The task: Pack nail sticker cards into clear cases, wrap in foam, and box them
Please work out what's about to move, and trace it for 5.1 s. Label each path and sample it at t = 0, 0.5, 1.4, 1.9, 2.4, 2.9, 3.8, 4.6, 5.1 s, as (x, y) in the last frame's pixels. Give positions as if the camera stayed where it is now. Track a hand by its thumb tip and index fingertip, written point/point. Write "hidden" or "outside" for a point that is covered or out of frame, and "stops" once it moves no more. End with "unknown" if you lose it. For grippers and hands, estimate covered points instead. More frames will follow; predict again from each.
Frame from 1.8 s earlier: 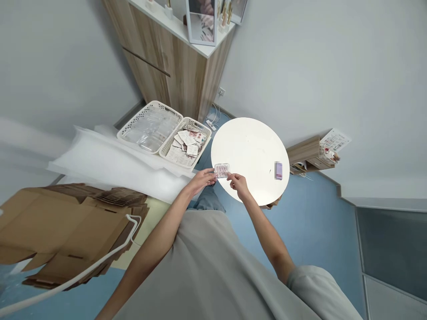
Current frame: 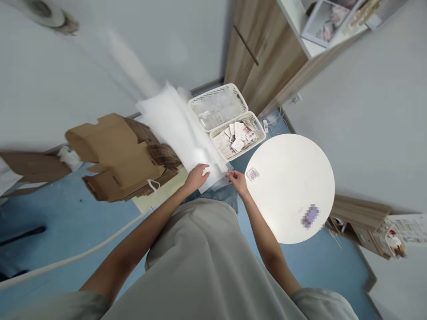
clear case with nail sticker card: (252, 174) (252, 174) (252, 174) (252, 174) (252, 174) (252, 174) (252, 174) (254, 175) (266, 189)
white foam wrap sheet: (181, 132) (182, 132) (178, 137) (214, 166) (268, 200) (286, 201) (280, 189) (277, 186) (277, 186)
left hand: (211, 173)/(211, 167) (199, 166)/(205, 166) (206, 176)/(208, 178) (228, 200)/(230, 202) (269, 203)/(264, 197) (297, 206)/(289, 204) (270, 197)/(264, 195) (248, 179)/(255, 174) (260, 192)/(266, 186)
right hand: (227, 173)/(226, 174) (206, 168)/(207, 170) (208, 158)/(215, 169) (242, 166)/(245, 169) (300, 202)/(295, 199) (320, 192)/(311, 193) (294, 187)/(294, 191) (277, 201)/(277, 203) (272, 212)/(272, 212)

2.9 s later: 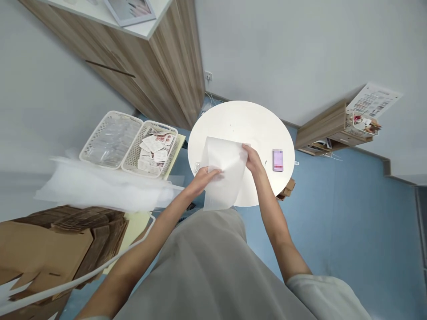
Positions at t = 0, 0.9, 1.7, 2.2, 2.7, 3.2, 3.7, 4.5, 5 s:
clear case with nail sticker card: (198, 168) (198, 168) (202, 168) (221, 171) (226, 177) (222, 178) hidden hidden hidden
white foam wrap sheet: (223, 171) (229, 162) (230, 161) (232, 159) (231, 157) (228, 148) (224, 147) stops
left hand: (223, 170)/(223, 172) (220, 176)/(216, 179) (199, 176)/(205, 166) (218, 176)/(222, 168) (222, 182)/(228, 174) (219, 171)/(220, 172) (218, 179)/(217, 180) (216, 178)/(217, 177) (218, 177)/(224, 175)
right hand: (241, 141)/(241, 146) (238, 150)/(242, 154) (240, 172)/(241, 174) (244, 183)/(246, 183) (242, 186)/(241, 188) (225, 185)/(224, 187) (222, 182)/(222, 184) (228, 179)/(230, 180) (228, 179)/(231, 180)

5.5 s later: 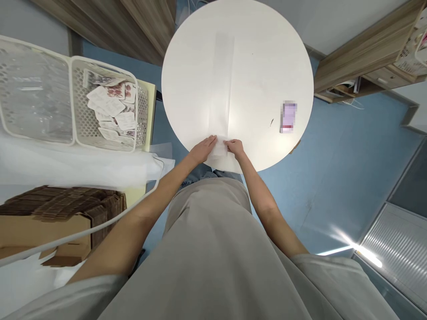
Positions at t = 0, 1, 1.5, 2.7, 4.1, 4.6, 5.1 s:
white foam wrap sheet: (222, 102) (215, 100) (216, 99) (219, 109) (216, 119) (219, 123) (218, 131)
left hand: (209, 155)/(219, 138) (211, 133)/(210, 134) (210, 130)/(210, 127) (213, 135)/(211, 138) (213, 138)/(211, 142) (215, 148)/(218, 134) (214, 150)/(216, 142)
right hand: (223, 141)/(227, 145) (223, 131)/(224, 133) (224, 129)/(219, 128) (224, 134)/(225, 136) (225, 138)/(225, 139) (222, 147)/(218, 137) (220, 150)/(219, 144)

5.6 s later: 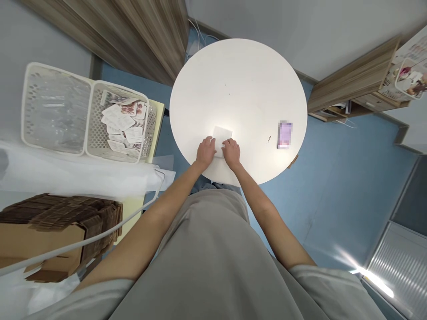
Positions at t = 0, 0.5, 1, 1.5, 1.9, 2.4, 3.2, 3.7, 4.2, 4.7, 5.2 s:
white foam wrap sheet: (222, 142) (217, 157) (215, 150) (214, 154) (215, 154) (191, 140) stops
brown cardboard mailer box: (40, 249) (40, 249) (40, 249) (40, 249) (40, 249) (40, 249) (40, 249) (40, 249) (40, 249) (28, 252) (20, 258)
left hand: (214, 148)/(216, 140) (212, 171)/(219, 159) (213, 152)/(211, 157) (209, 157)/(206, 157) (213, 157)/(211, 153) (185, 144)/(184, 139) (193, 157)/(190, 144) (171, 176)/(166, 160) (85, 238)/(77, 233) (77, 242)/(93, 234) (75, 249)/(90, 236)
right hand: (224, 146)/(223, 144) (222, 170)/(219, 161) (222, 150)/(221, 144) (220, 155)/(222, 155) (221, 157)/(223, 159) (195, 144)/(197, 145) (197, 150)/(200, 139) (178, 174)/(180, 157) (104, 230)/(92, 215) (88, 241)/(70, 230) (109, 234)/(105, 223)

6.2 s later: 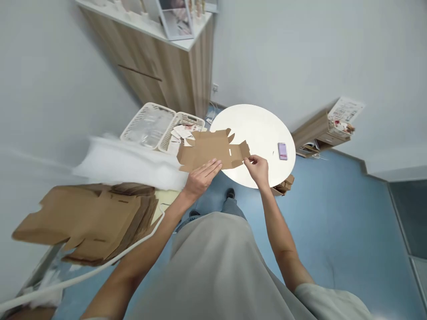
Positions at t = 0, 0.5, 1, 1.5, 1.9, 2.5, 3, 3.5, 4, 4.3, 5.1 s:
brown cardboard mailer box: (210, 151) (258, 144) (252, 154) (250, 153) (250, 155) (250, 153) stops
left hand: (211, 173)/(224, 165) (250, 165)/(257, 165) (243, 172)/(247, 167) (237, 170)/(241, 164) (237, 167)/(236, 159) (237, 164)/(239, 160) stops
right hand: (245, 159)/(245, 163) (274, 162)/(271, 167) (265, 167)/(265, 169) (255, 155)/(259, 146) (249, 172)/(255, 153) (249, 167)/(253, 154) (249, 168)/(252, 154) (249, 170)/(252, 154) (250, 169)/(253, 155) (265, 164)/(266, 164) (258, 162)/(257, 164)

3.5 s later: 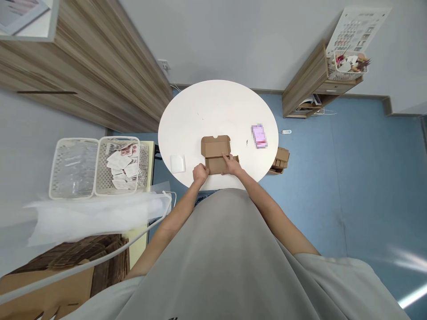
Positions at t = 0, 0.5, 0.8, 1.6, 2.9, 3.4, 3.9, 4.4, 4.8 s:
white foam wrap sheet: (177, 164) (177, 164) (177, 164) (177, 164) (179, 164) (188, 163) (209, 169) (213, 167) (213, 168)
left hand: (206, 170)/(206, 169) (207, 169)/(207, 167) (206, 168)/(207, 167) (205, 169)/(206, 167) (183, 167)/(173, 167) (186, 167)/(180, 164) (205, 171)/(203, 164) (208, 168)/(207, 164) (207, 168)/(209, 164)
right hand: (222, 175)/(222, 153) (222, 175)/(223, 154) (239, 163)/(241, 161) (229, 164)/(230, 165) (227, 171)/(229, 177) (217, 166)/(218, 163) (214, 169)/(217, 170) (219, 167)/(221, 168) (218, 167)/(219, 168)

